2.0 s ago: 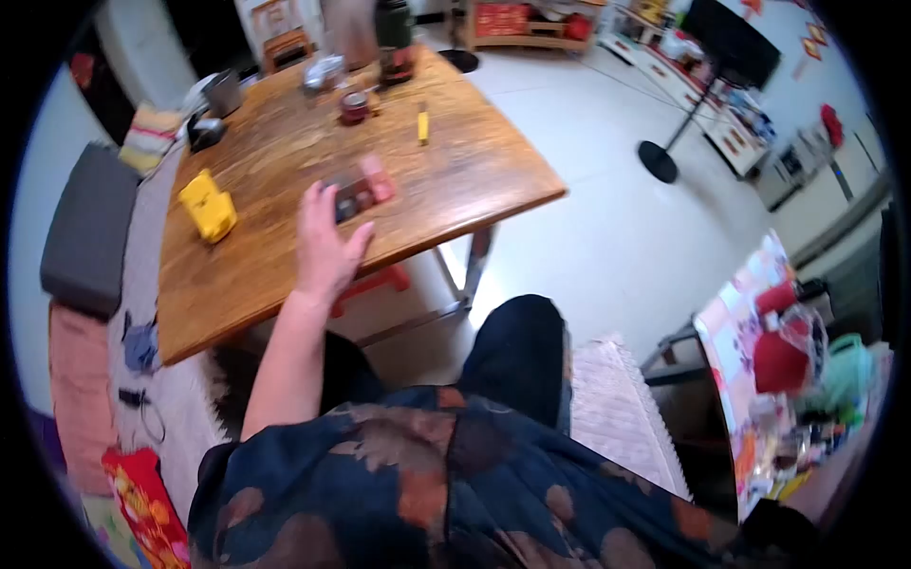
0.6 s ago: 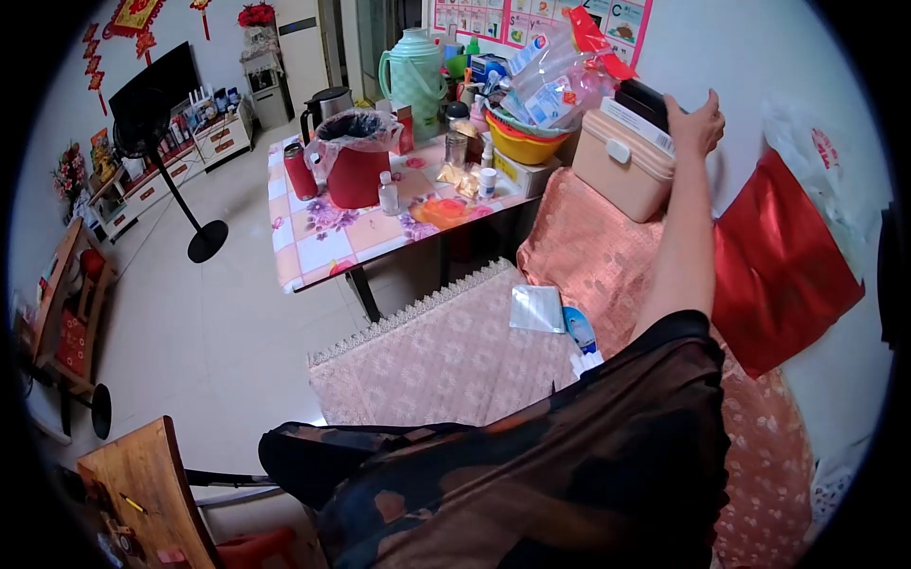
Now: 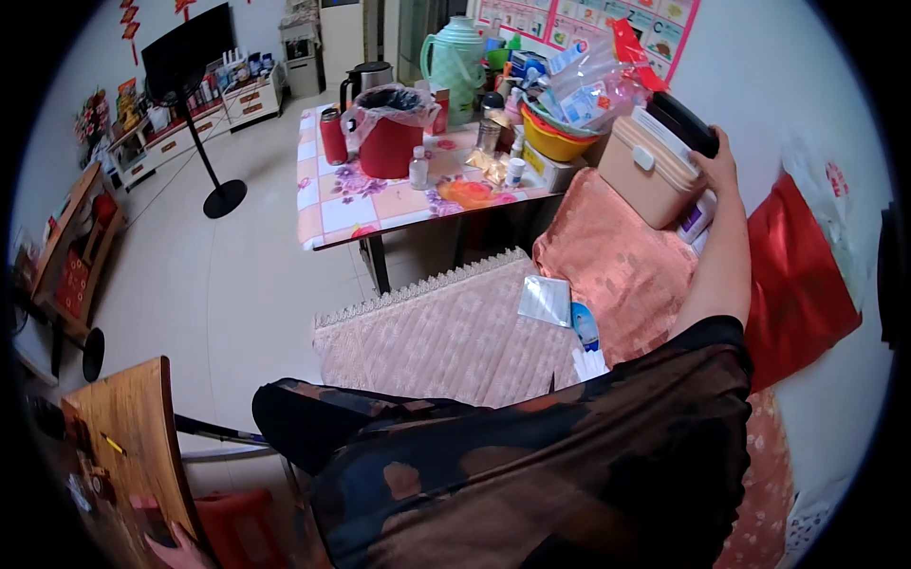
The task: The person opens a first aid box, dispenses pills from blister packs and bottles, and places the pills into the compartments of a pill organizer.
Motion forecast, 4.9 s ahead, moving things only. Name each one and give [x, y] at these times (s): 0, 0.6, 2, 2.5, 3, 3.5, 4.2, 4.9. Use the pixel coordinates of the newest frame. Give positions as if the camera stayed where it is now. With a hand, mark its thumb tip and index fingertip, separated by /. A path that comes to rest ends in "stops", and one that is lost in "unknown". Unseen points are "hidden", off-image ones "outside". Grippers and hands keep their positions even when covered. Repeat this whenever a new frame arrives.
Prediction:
black glasses case with flat white box: [679, 127] [697, 132] [514, 315] stops
beige first aid box: [649, 171] [649, 171] [643, 170] [648, 166] [622, 171] [381, 281] [370, 328] [373, 328]
left hand: [166, 521]/[149, 522] [167, 524]/[143, 530] [175, 519]/[148, 529] [166, 523]/[142, 531] [167, 522]/[142, 528] [167, 523]/[145, 533] [350, 385]/[351, 347] [351, 381]/[355, 346]
right hand: [690, 152]/[708, 125] [705, 157]/[728, 139] [687, 140]/[693, 142] [691, 136]/[706, 138] [652, 108]/[663, 107] [395, 222]/[390, 213] [377, 284]/[378, 282] [614, 177]/[640, 169]

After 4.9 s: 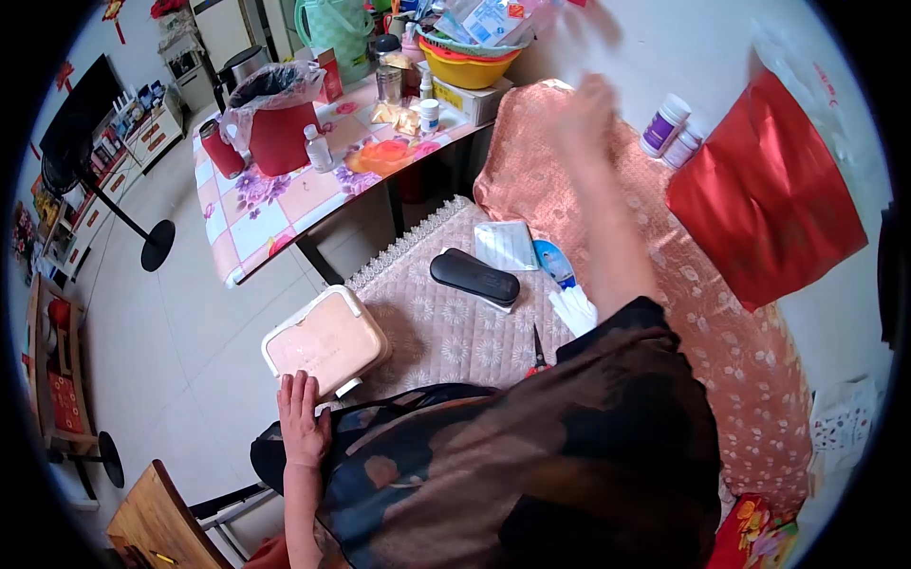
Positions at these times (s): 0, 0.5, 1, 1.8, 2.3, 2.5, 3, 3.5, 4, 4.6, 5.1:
tall white bottle with purple label: [665, 125] [660, 129] [648, 120] [182, 407] [158, 557] outside stops
white bottle with pale pink label: [683, 147] hidden hidden [189, 386] [169, 525] [161, 525] [144, 523] stops
small white bottle with blue label: [428, 115] [428, 115] [428, 115] [428, 115] [428, 115] [428, 115] [428, 115] [428, 96] [268, 257] [280, 557] outside
small white bottle cap: hidden hidden hidden hidden hidden hidden hidden hidden [269, 234] [262, 548] [214, 526]
left hand: [324, 413]/[312, 379] [322, 418]/[310, 383] [320, 419]/[301, 388] [229, 448]/[165, 448] [161, 549]/[158, 568] [163, 548]/[155, 557] [164, 549]/outside unknown
right hand: [550, 95]/[582, 79] [647, 98]/[683, 106] [645, 96]/[648, 109] [192, 425]/[152, 376] [145, 544]/[137, 539] [161, 554]/[148, 552] [165, 475]/[145, 466] [411, 109]/[417, 88] [264, 240]/[269, 227] [248, 560]/[249, 552] [223, 538]/[211, 545]

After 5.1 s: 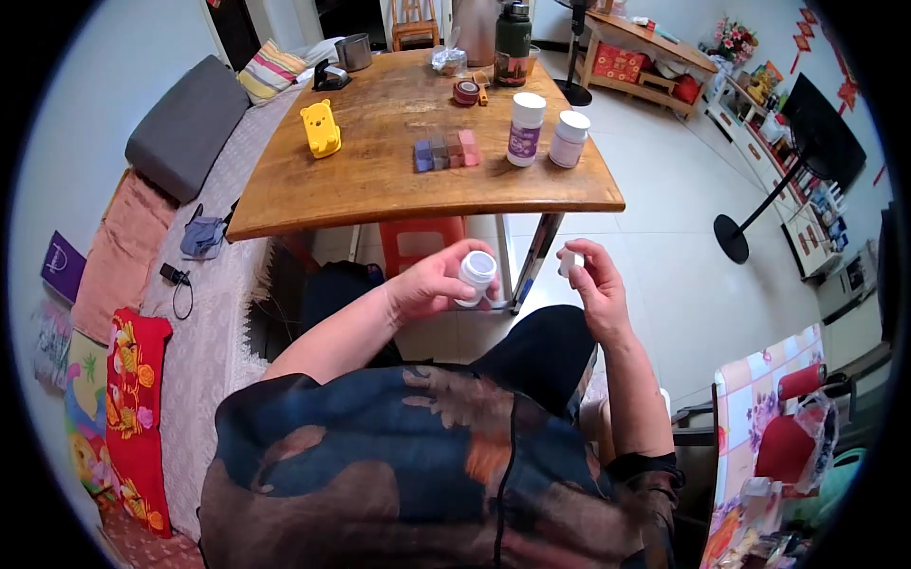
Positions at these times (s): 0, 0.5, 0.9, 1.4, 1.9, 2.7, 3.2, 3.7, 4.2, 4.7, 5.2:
beige first aid box: [598, 424] [598, 424] [598, 424] [598, 424] [598, 424] [635, 443] [634, 443] [630, 447] [641, 447] [630, 445] [630, 444]
small white bottle with blue label: [475, 276] [390, 211] [335, 157] [345, 164] stops
small white bottle cap: [571, 262] [467, 190] [375, 166] stops
left hand: [476, 295]/[494, 263] [404, 240]/[402, 200] [349, 166]/[334, 149] [353, 170]/[339, 150] [484, 253]/[496, 243] [486, 318]/[495, 307] [479, 315]/[493, 302] [475, 316]/[488, 304] [470, 315]/[481, 304] [469, 313]/[480, 302] [461, 317]/[475, 309]
right hand: [565, 272]/[563, 248] [456, 202]/[466, 190] [377, 175]/[378, 162] [391, 182]/[397, 177] [647, 393]/[649, 394] [606, 456]/[602, 445] [597, 458]/[589, 443] [595, 497]/[643, 505] [646, 495]/[677, 486] [702, 480]/[690, 464] [766, 410]/[773, 414]

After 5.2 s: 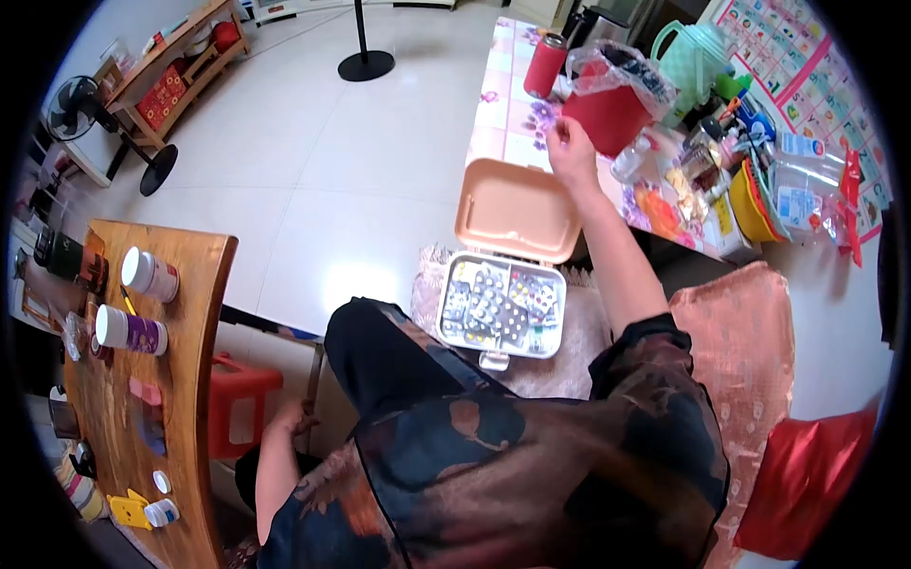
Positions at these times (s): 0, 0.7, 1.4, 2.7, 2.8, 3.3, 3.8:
pinkish-red thermos: [544, 65] [532, 59] [383, 358] hidden hidden hidden hidden
left hand: [316, 424]/[311, 404] [314, 421]/[307, 408] [313, 411]/[306, 399] [306, 404]/[301, 386] [304, 394]/[306, 382] [316, 407]/[304, 382] [312, 416]/[301, 390]
right hand: [549, 134]/[558, 125] [516, 63]/[542, 56] [394, 371]/[330, 244] unknown

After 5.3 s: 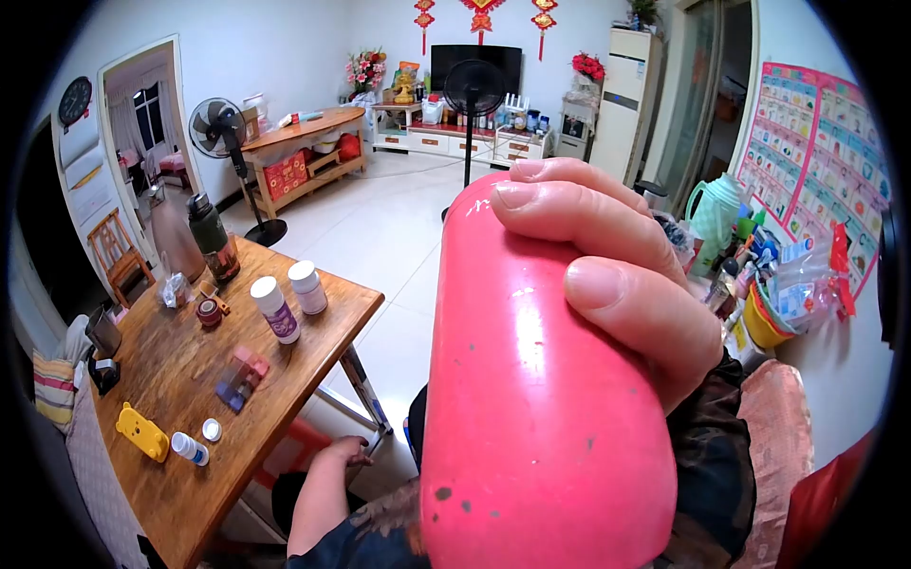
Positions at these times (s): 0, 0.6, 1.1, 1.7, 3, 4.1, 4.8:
pinkish-red thermos: [542, 381] [565, 350] [576, 356] [567, 365] [592, 361] [618, 367] [721, 365]
right hand: [492, 364]/[589, 276] [512, 336]/[621, 241] [503, 326]/[631, 246] [489, 316]/[624, 248] [512, 302]/[661, 241] [524, 320]/[741, 218] unknown

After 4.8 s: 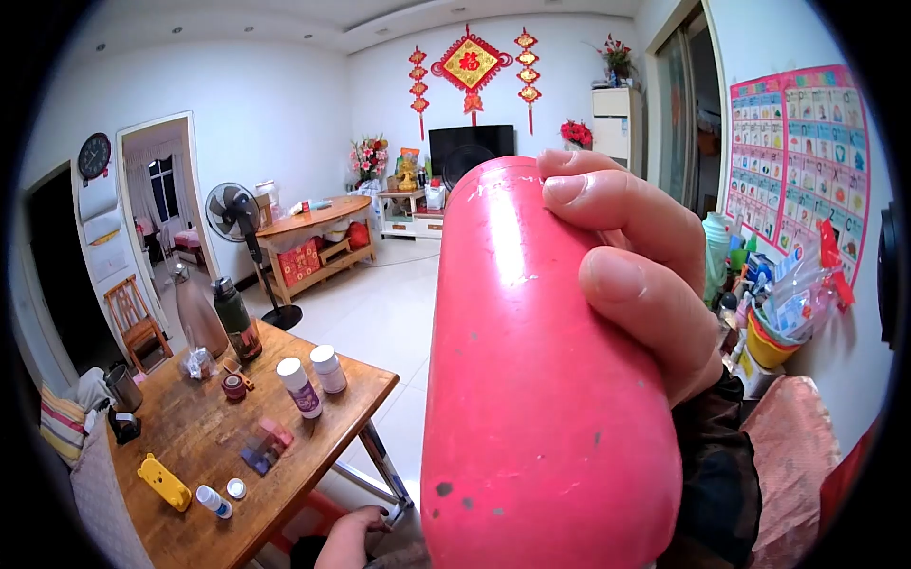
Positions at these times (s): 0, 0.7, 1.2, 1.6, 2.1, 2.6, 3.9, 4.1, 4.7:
pinkish-red thermos: [544, 370] [545, 384] [573, 297] [597, 328] [595, 342] stops
blister pack of yellow pills: hidden hidden [595, 450] [595, 450] [595, 450] [595, 450] [599, 438] [540, 441] [463, 475]
left hand: [381, 533]/[376, 524] [377, 529]/[373, 524] [386, 538]/[380, 520] [389, 537]/[382, 519] [388, 540]/[384, 522] [394, 541]/[390, 524] [394, 540]/[389, 522] [434, 511]/[429, 499] [452, 471]/[462, 474]
right hand: [488, 340]/[589, 269] [531, 343]/[575, 277] [566, 304]/[573, 279] [590, 334]/[603, 323] [605, 341]/[615, 337] [612, 436]/[618, 438] [595, 442]/[597, 432] [549, 444]/[542, 429] [476, 469]/[475, 451]

